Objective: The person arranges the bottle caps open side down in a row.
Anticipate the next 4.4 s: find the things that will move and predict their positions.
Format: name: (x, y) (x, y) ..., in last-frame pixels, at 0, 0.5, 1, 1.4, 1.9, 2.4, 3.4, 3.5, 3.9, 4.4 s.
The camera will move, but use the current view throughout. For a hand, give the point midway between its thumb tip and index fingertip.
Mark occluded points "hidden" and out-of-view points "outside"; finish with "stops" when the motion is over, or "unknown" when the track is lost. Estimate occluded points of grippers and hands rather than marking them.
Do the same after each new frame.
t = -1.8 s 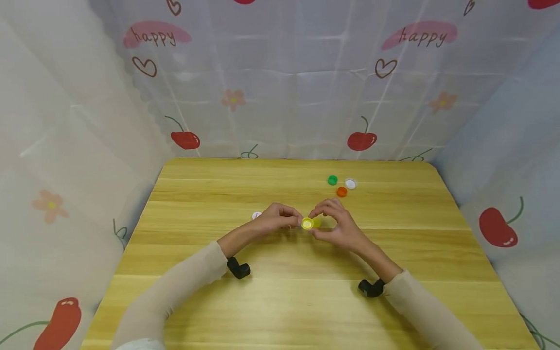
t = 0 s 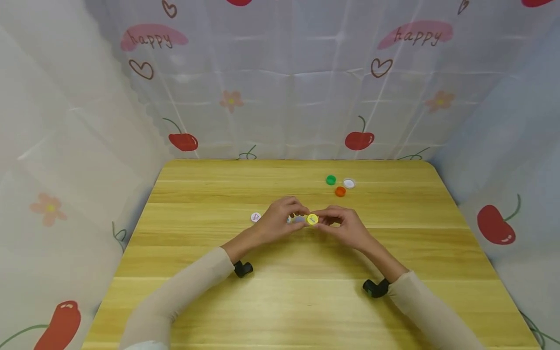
small yellow bottle cap with printed top: (312, 220) (331, 224) stops
green bottle cap: (331, 180) (331, 180) (331, 180) (331, 180) (331, 180) (331, 180) (328, 192) (326, 199) (319, 223) (317, 227)
left hand: (312, 221) (331, 224) (330, 228) (330, 224) (327, 185) (328, 178) (329, 192) (328, 201) (318, 225) (313, 228)
right hand: (316, 222) (334, 228) (333, 230) (338, 224) (343, 188) (339, 182) (332, 192) (331, 201) (323, 226) (322, 230)

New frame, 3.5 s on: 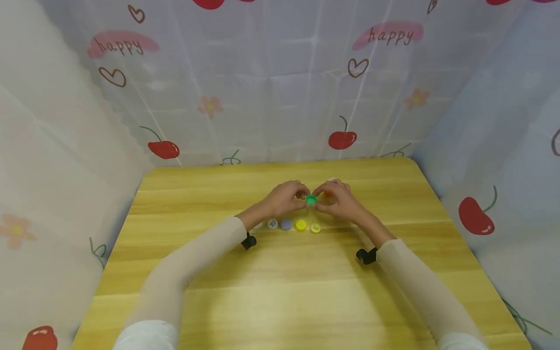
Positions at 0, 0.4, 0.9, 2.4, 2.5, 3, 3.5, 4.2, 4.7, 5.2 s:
green bottle cap: (311, 200) (303, 225) (301, 230) (298, 229) (298, 228) (309, 235) (329, 228) stops
left hand: (312, 202) (303, 227) (297, 231) (297, 233) (297, 231) (309, 236) (330, 230) (330, 226) (327, 190) (329, 191)
right hand: (315, 202) (308, 228) (307, 233) (304, 232) (305, 231) (315, 237) (334, 232) (334, 229) (339, 202) (333, 194)

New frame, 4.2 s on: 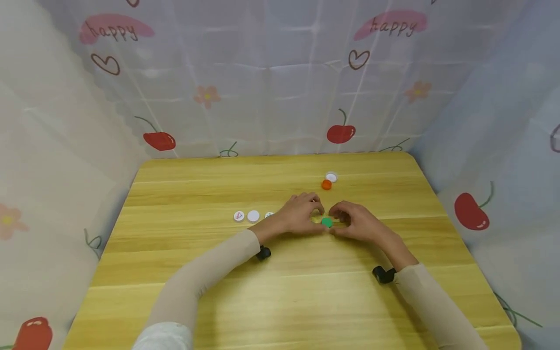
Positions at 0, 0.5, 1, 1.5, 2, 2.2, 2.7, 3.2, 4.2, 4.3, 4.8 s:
orange bottle cap: (326, 184) (326, 184) (326, 184) (324, 186) (316, 208) (309, 220) (302, 227) (297, 226) (301, 224) (301, 224) (311, 226)
left hand: (328, 220) (325, 185) (327, 185) (326, 187) (316, 211) (310, 221) (298, 226) (294, 228) (299, 227) (300, 228) (311, 229)
right hand: (332, 223) (338, 196) (331, 188) (329, 188) (320, 212) (314, 224) (308, 230) (304, 228) (306, 225) (305, 226) (316, 229)

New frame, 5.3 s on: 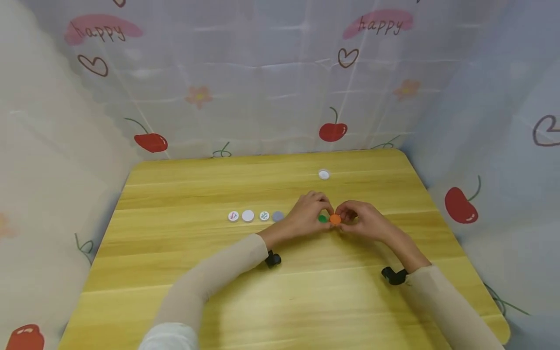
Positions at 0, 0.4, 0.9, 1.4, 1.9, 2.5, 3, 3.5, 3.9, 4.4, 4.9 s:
plain white bottle cap: (324, 174) (324, 174) (324, 174) (324, 174) (325, 175) (323, 178) (311, 213) (305, 225) (300, 226) (287, 215) (287, 218)
left hand: (336, 221) (337, 220) (336, 219) (322, 185) (323, 176) (324, 179) (312, 213) (300, 225) (295, 226) (283, 218) (285, 219)
right hand: (340, 222) (339, 221) (342, 217) (338, 192) (330, 178) (329, 180) (316, 214) (311, 227) (304, 227) (299, 217) (295, 219)

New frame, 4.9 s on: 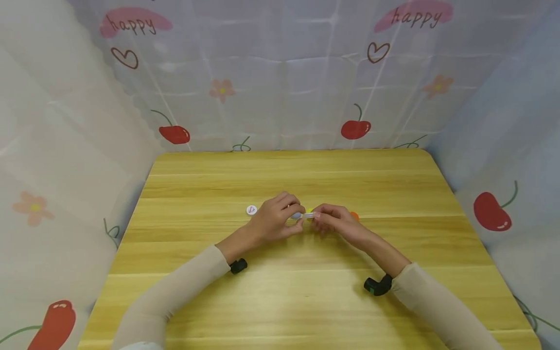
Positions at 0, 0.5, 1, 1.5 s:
plain white bottle cap: (308, 216) (314, 214) (344, 227) (371, 218)
left hand: (305, 217) (313, 217) (343, 229) (371, 218)
right hand: (316, 217) (319, 216) (348, 231) (374, 220)

